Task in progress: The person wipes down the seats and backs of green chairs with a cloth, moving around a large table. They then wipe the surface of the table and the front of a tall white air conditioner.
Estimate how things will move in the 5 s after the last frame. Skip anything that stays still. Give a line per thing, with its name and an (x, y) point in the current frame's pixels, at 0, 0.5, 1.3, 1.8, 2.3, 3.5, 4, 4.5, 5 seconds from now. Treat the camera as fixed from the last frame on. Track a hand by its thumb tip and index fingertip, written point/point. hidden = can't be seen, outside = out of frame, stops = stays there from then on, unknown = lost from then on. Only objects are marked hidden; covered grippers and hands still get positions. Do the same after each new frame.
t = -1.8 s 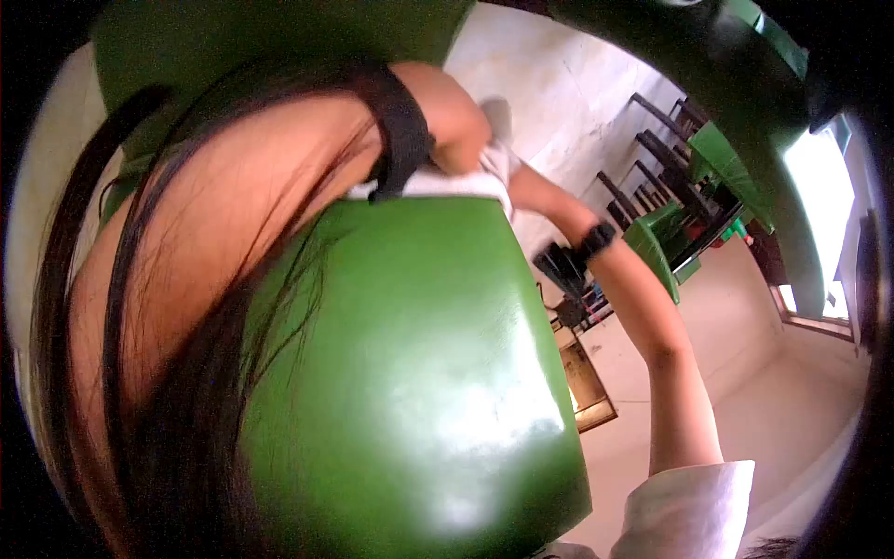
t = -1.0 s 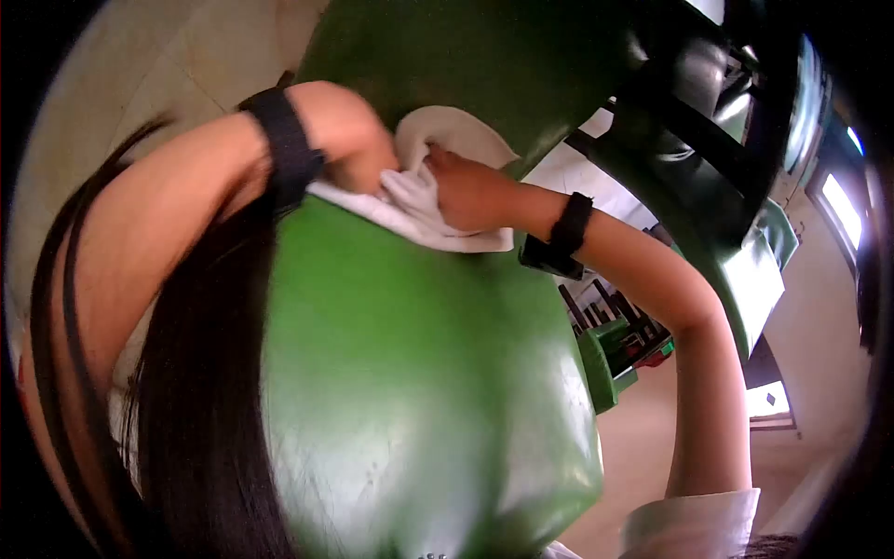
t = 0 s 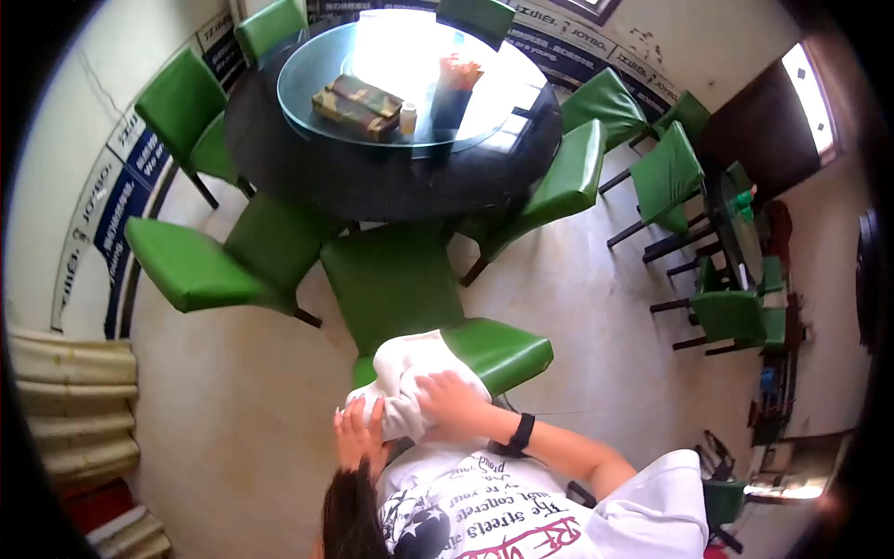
white cloth: (405, 380) (476, 365) (495, 338) (498, 334) (529, 362) (385, 400) (370, 373) (387, 374) (392, 377)
left hand: (396, 438)/(380, 401) (452, 418)/(440, 379) (533, 354)/(520, 321) (531, 367)/(537, 349) (516, 414)/(521, 393) (352, 404)/(339, 393) (356, 373)/(356, 370) (381, 373)/(381, 374) (384, 370)/(385, 368)
right hand: (427, 435)/(415, 394) (509, 378)/(500, 358) (478, 318)/(472, 325) (480, 315)/(470, 315) (533, 359)/(526, 338) (362, 394)/(360, 390) (369, 368)/(369, 364) (357, 372)/(359, 365) (365, 383)/(360, 380)

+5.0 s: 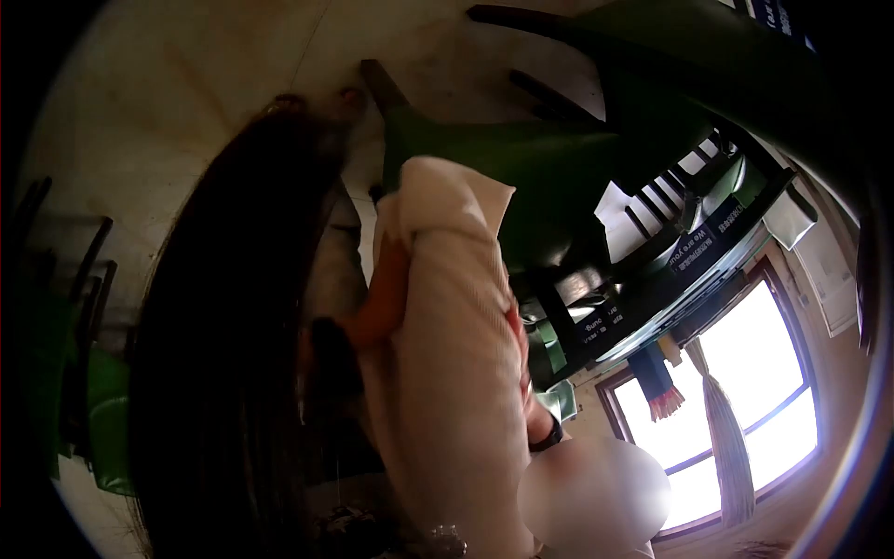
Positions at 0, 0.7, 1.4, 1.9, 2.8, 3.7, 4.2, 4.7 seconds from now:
white cloth: (450, 349) (341, 336) (359, 328) (366, 297) (362, 325) (446, 461) (506, 495) (493, 511)
left hand: (416, 229)/(408, 206) (382, 361)/(384, 327) (389, 290)/(391, 258) (388, 297)/(390, 274) (378, 307)/(380, 287) (414, 399)/(421, 372) (497, 505)/(520, 491) (499, 509)/(524, 500)
right hand: (499, 386)/(480, 314) (329, 499)/(331, 477) (313, 439)/(313, 415) (315, 362)/(315, 341) (329, 348)/(331, 326) (438, 542)/(466, 540) (475, 512)/(471, 513) (449, 511)/(500, 521)

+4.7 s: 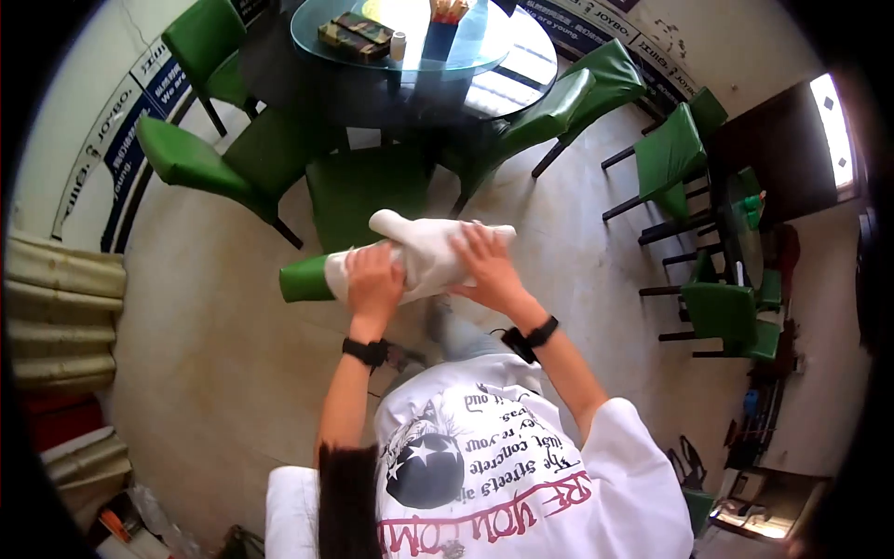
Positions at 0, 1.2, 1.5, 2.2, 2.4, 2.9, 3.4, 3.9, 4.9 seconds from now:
white cloth: (422, 256) (452, 221) (445, 232) (458, 215) (489, 179) (582, 86) (546, 109) (565, 87) (532, 106)
left hand: (395, 262)/(386, 245) (447, 245)/(424, 244) (432, 254)/(408, 247) (442, 225)/(430, 222) (483, 216)/(470, 200) (561, 98)/(566, 76) (535, 126)/(516, 119) (575, 107)/(560, 82) (524, 120)/(519, 108)
right hand: (457, 282)/(458, 234) (468, 268)/(459, 235) (471, 269)/(460, 236) (488, 205)/(491, 196) (512, 157)/(514, 148) (588, 68)/(591, 47) (538, 109)/(530, 114) (571, 80)/(566, 80) (545, 105)/(539, 109)

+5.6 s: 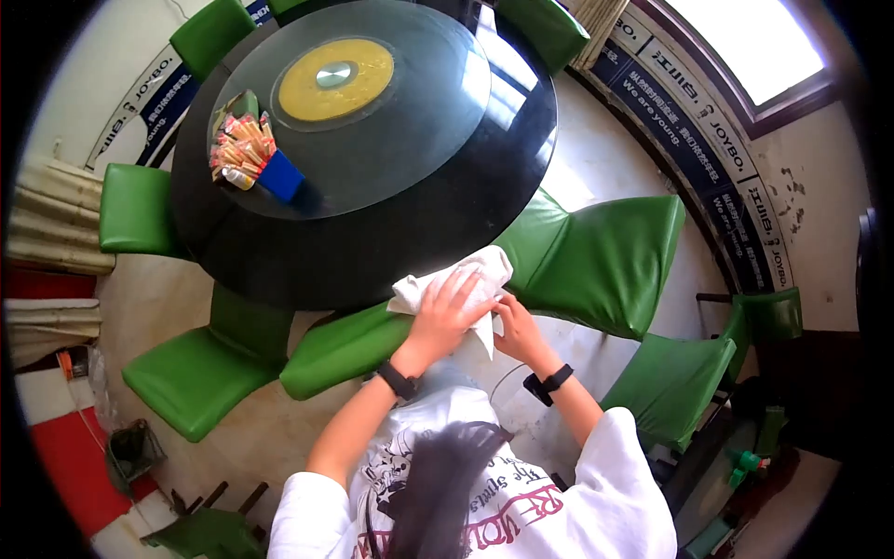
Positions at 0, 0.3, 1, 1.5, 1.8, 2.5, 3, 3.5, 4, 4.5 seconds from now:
white cloth: (454, 286) (436, 323) (390, 356) (411, 336) (329, 351) (402, 311) (357, 329) (415, 306) (338, 318) (329, 320)
left hand: (469, 315)/(494, 299) (432, 367)/(450, 357) (375, 375)/(377, 360) (407, 346)/(395, 329) (344, 353)/(328, 348) (408, 312)/(399, 306) (350, 340)/(350, 332) (416, 306)/(415, 301) (321, 339)/(312, 331) (327, 332)/(317, 324)
right hand: (490, 330)/(491, 304) (462, 352)/(458, 337) (412, 359)/(405, 339) (437, 333)/(432, 319) (355, 354)/(353, 345) (419, 309)/(423, 304) (376, 331)/(376, 323) (420, 315)/(421, 306) (392, 335)/(393, 325) (365, 336)/(364, 324)

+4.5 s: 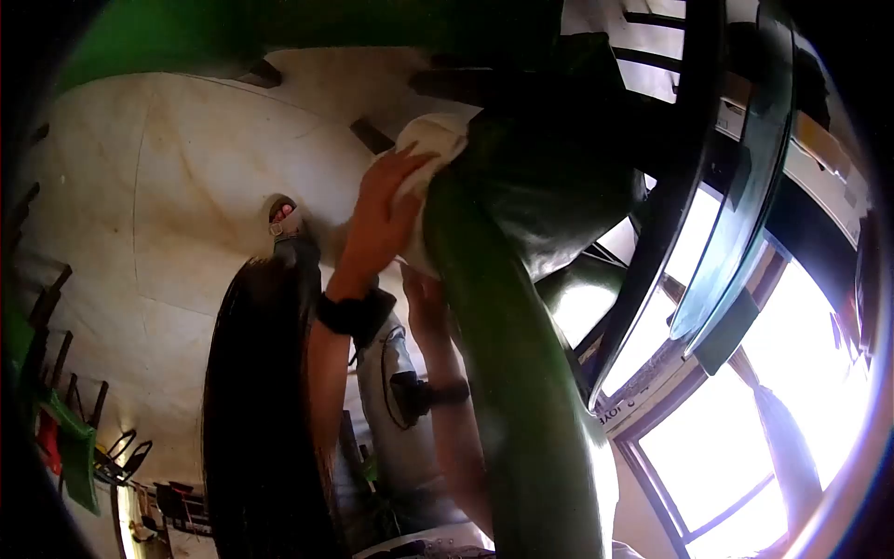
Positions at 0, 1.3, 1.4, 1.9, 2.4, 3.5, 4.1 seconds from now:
white cloth: (426, 168) (618, 533) (623, 556) outside outside (636, 503) (609, 478)
left hand: (413, 195)/(426, 158) (623, 524)/(646, 506) (621, 538)/(647, 518) unknown
right hand: (418, 263)/(433, 240) (595, 541)/(628, 532) (580, 544)/(631, 523) unknown

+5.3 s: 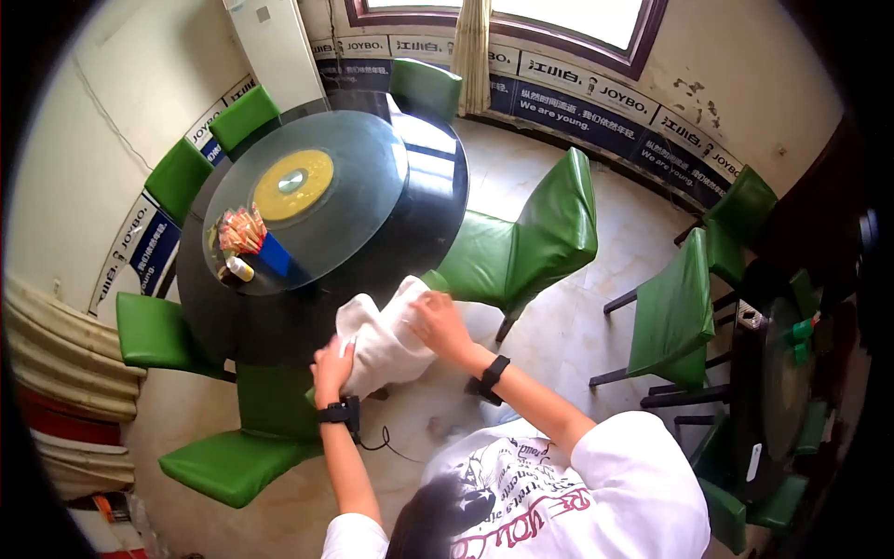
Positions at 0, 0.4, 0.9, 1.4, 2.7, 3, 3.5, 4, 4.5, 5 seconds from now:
white cloth: (384, 338) (397, 331) (576, 216) (576, 207) (570, 189) (577, 187) (581, 191) (576, 229) (553, 221) (504, 272)
left hand: (351, 345)/(338, 338) (363, 362)/(359, 352) (542, 216)/(529, 195) (585, 240)/(570, 228) (590, 228)/(574, 204) (599, 224)/(574, 200) (590, 234)/(578, 202) (573, 283)/(559, 248) (571, 254)/(554, 247) (526, 272)/(511, 289)
right hand: (410, 325)/(411, 303) (435, 328)/(430, 315) (609, 205)/(617, 184) (579, 228)/(580, 207) (564, 166)/(573, 148) (563, 156)/(562, 154) (569, 163)/(566, 152) (571, 212)/(568, 213) (584, 210)/(572, 205) (531, 248)/(526, 251)

